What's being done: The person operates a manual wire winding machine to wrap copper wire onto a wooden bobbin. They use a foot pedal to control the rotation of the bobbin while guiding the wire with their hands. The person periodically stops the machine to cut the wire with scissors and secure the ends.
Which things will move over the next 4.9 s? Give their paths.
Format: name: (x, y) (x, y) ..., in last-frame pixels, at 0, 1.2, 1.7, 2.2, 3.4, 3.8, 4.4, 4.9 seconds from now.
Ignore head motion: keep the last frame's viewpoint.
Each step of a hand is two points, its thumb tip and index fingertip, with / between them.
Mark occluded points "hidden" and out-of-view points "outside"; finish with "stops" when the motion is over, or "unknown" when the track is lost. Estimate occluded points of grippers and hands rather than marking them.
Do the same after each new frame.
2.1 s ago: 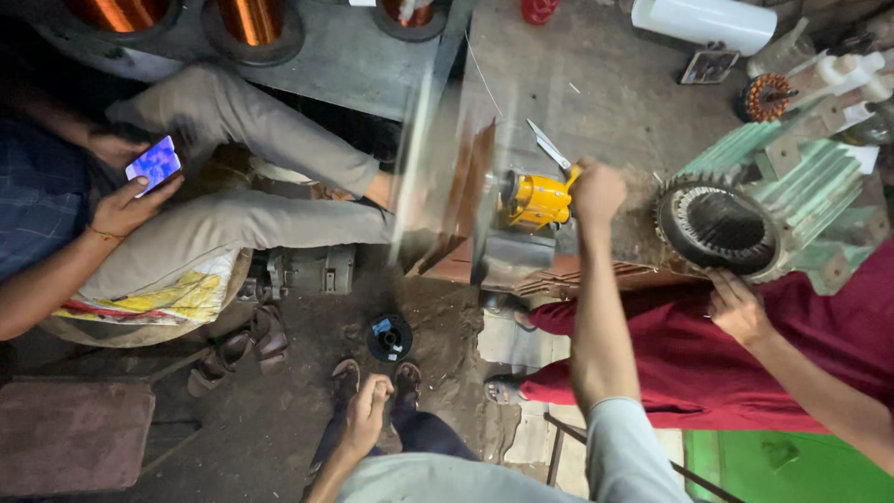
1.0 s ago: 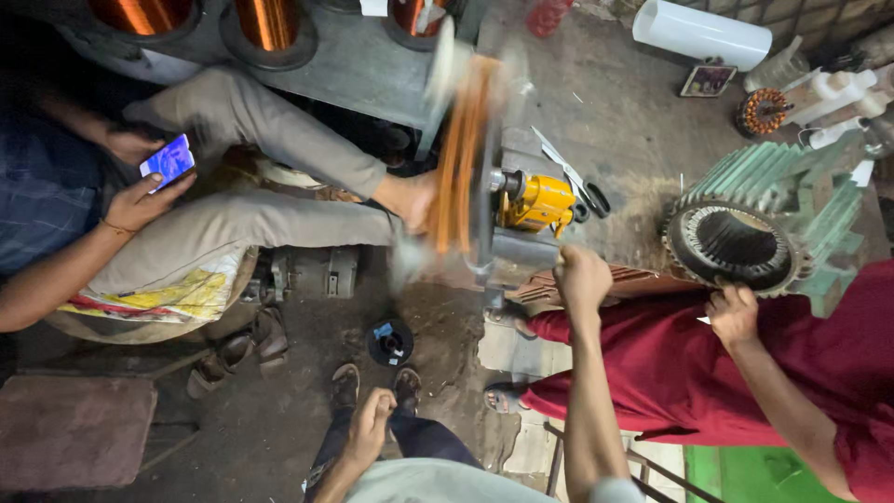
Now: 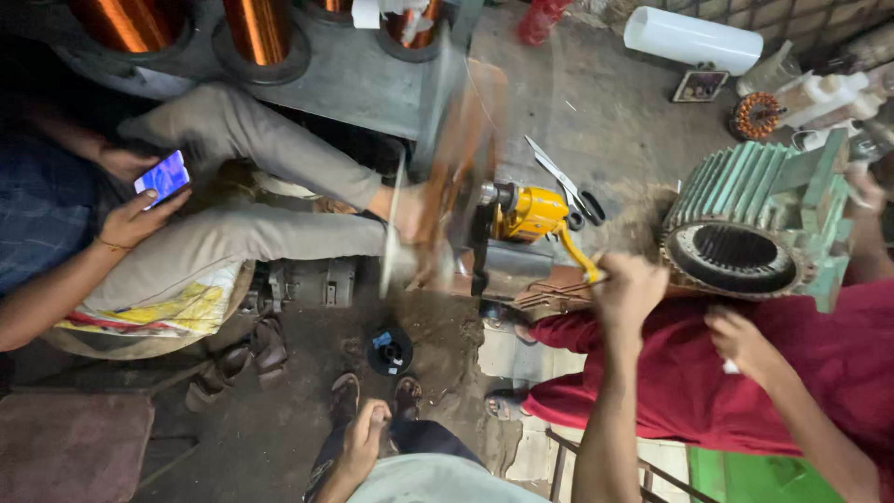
yellow crank handle: (581, 258) (571, 193) (582, 258) (559, 223) (574, 265) (570, 194) (587, 246) (559, 227)
right hand: (596, 263)/(596, 267) (573, 185)/(576, 183) (600, 248)/(603, 266) (552, 222)/(560, 225) (596, 250)/(597, 275) (573, 186)/(576, 184) (614, 226)/(614, 246) (551, 236)/(554, 234)

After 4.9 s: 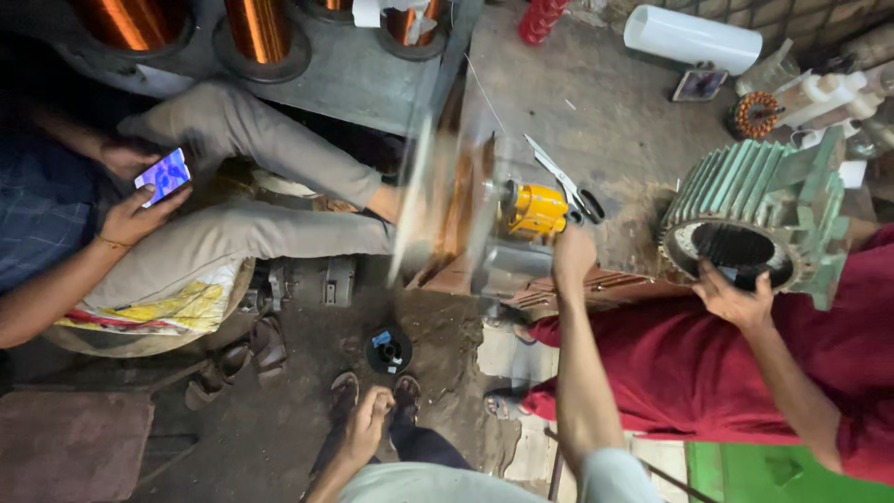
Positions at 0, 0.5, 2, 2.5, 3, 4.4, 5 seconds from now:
yellow crank handle: (562, 226) (590, 231) (556, 255) (590, 209) (564, 257) (588, 201) (591, 259)
two-bobbin winding frame with copper coil: (450, 193) (448, 203) (452, 167) (459, 196) (457, 183) (453, 196) (455, 188)
right hand: (553, 235)/(556, 233) (617, 206)/(613, 220) (559, 266)/(560, 264) (605, 186)/(611, 195) (574, 267)/(576, 278) (597, 183)/(598, 188) (619, 242)/(619, 265)

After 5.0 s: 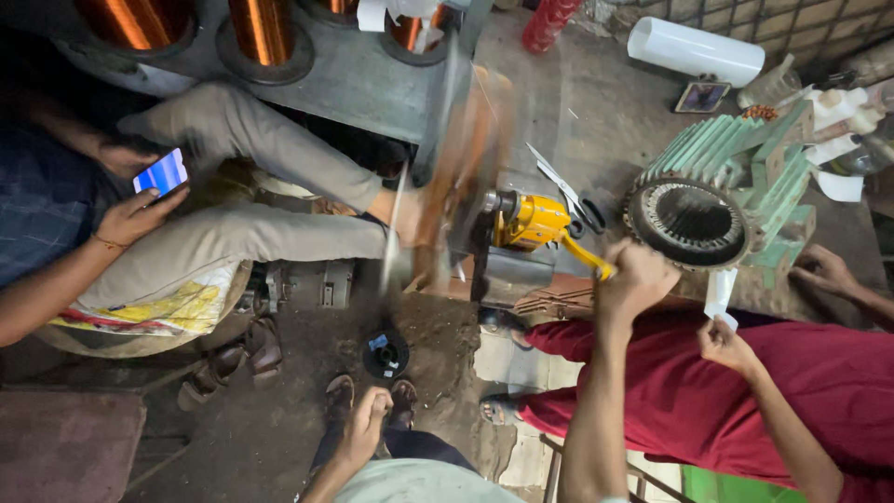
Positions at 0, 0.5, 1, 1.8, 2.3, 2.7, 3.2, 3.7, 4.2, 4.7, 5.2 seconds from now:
yellow crank handle: (587, 257) (567, 226) (591, 247) (590, 265) (567, 224) (586, 255) (562, 233) (583, 259) (568, 198) (555, 269) (599, 226)
left hand: (381, 401)/(388, 404) (380, 402)/(385, 405) (381, 403)/(386, 408) (378, 401)/(383, 406) (381, 393)/(387, 398) (380, 391)/(386, 395) (380, 382)/(385, 385) (382, 377)/(388, 378) (381, 371)/(386, 374) stops
right hand: (615, 240)/(614, 263) (562, 212)/(566, 216) (620, 230)/(614, 243) (615, 256)/(609, 273) (558, 218)/(566, 217) (612, 248)/(610, 263) (556, 217)/(563, 220) (608, 249)/(610, 271) (574, 188)/(575, 185) (564, 277)/(565, 284) (630, 193)/(633, 219)

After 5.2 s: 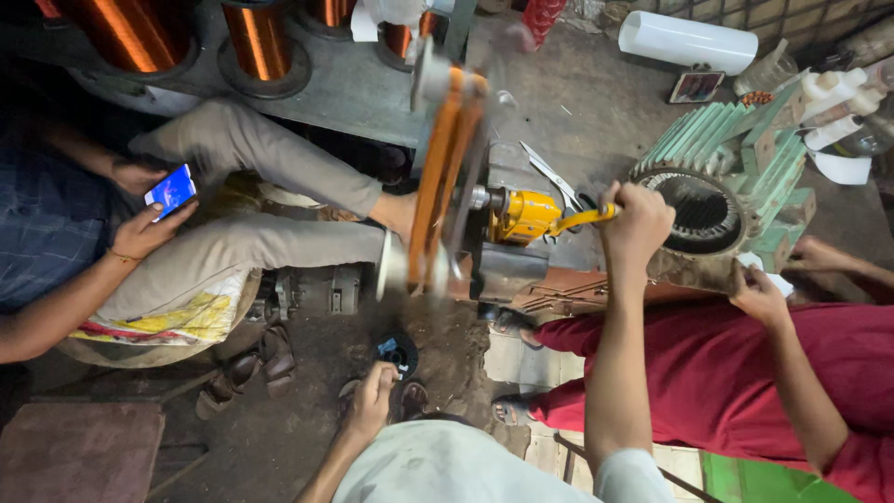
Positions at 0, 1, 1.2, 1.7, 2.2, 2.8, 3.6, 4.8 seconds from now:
yellow crank handle: (587, 217) (552, 256) (552, 256) (552, 256) (552, 256) (552, 256) (559, 226) (550, 230)
two-bobbin winding frame with copper coil: (443, 182) (450, 202) (450, 202) (450, 202) (450, 202) (450, 202) (456, 186) (441, 214)
right hand: (615, 183)/(619, 208) (757, 225)/(762, 218) (780, 240)/(784, 237) (692, 406)/(685, 397) (436, 414)/(449, 412) (489, 393)/(491, 393) (553, 228)/(563, 196) (550, 237)/(553, 244)

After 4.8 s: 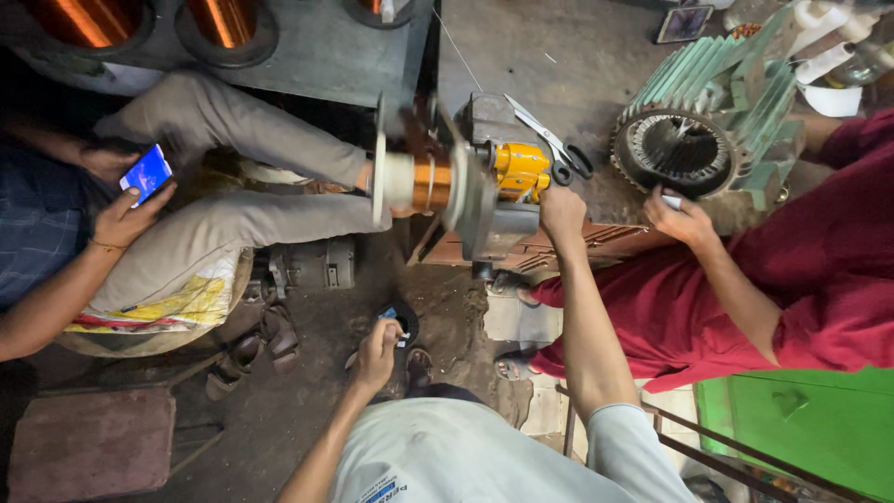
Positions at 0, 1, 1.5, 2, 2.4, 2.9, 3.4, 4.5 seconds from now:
two-bobbin winding frame with copper coil: (429, 175) (434, 130) (434, 130) (434, 130) (434, 130) (434, 130) (434, 130) (434, 117)
left hand: (391, 326)/(397, 329) (393, 345)/(397, 345) (394, 353)/(395, 359) (397, 349)/(399, 351) (392, 346)/(394, 350) (394, 356)/(396, 359) (393, 387)/(392, 383) (379, 223)/(380, 223)
right hand: (545, 195)/(548, 202) (548, 227)/(556, 209) (427, 294)/(451, 261) (500, 245)/(520, 207) (553, 235)/(562, 215) (498, 250)/(493, 223) (433, 283)/(411, 264) (508, 297)/(504, 291)

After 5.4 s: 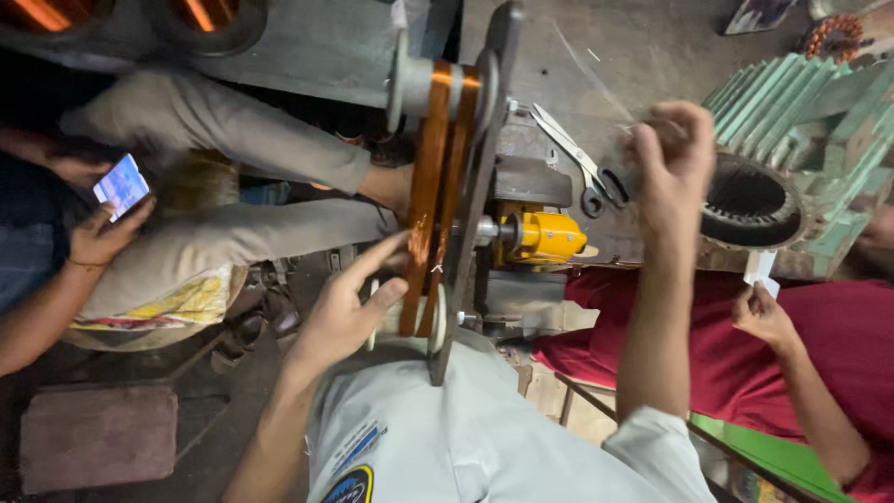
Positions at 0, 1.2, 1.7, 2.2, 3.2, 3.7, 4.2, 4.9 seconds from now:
two-bobbin winding frame with copper coil: (440, 203) (393, 233) (398, 233) (374, 256) (379, 253) (338, 256) (346, 237) (367, 250)
short tie wire: (636, 129) (499, 185) (426, 231) (424, 223) (400, 233) (396, 235) (416, 225) (417, 221)
left hand: (407, 286)/(402, 236) (426, 283)/(413, 227) (424, 268)/(413, 209) (422, 239)/(422, 215) (390, 237)/(382, 222) (368, 252)/(372, 239) (416, 231)/(405, 209) (425, 233)/(408, 219)
right hand: (640, 140)/(656, 124) (514, 242)/(509, 240) (453, 229)/(447, 215) (439, 237)/(430, 221) (427, 235)/(424, 214) (430, 247)/(426, 226) (434, 236)/(427, 213) (432, 226)/(423, 209)

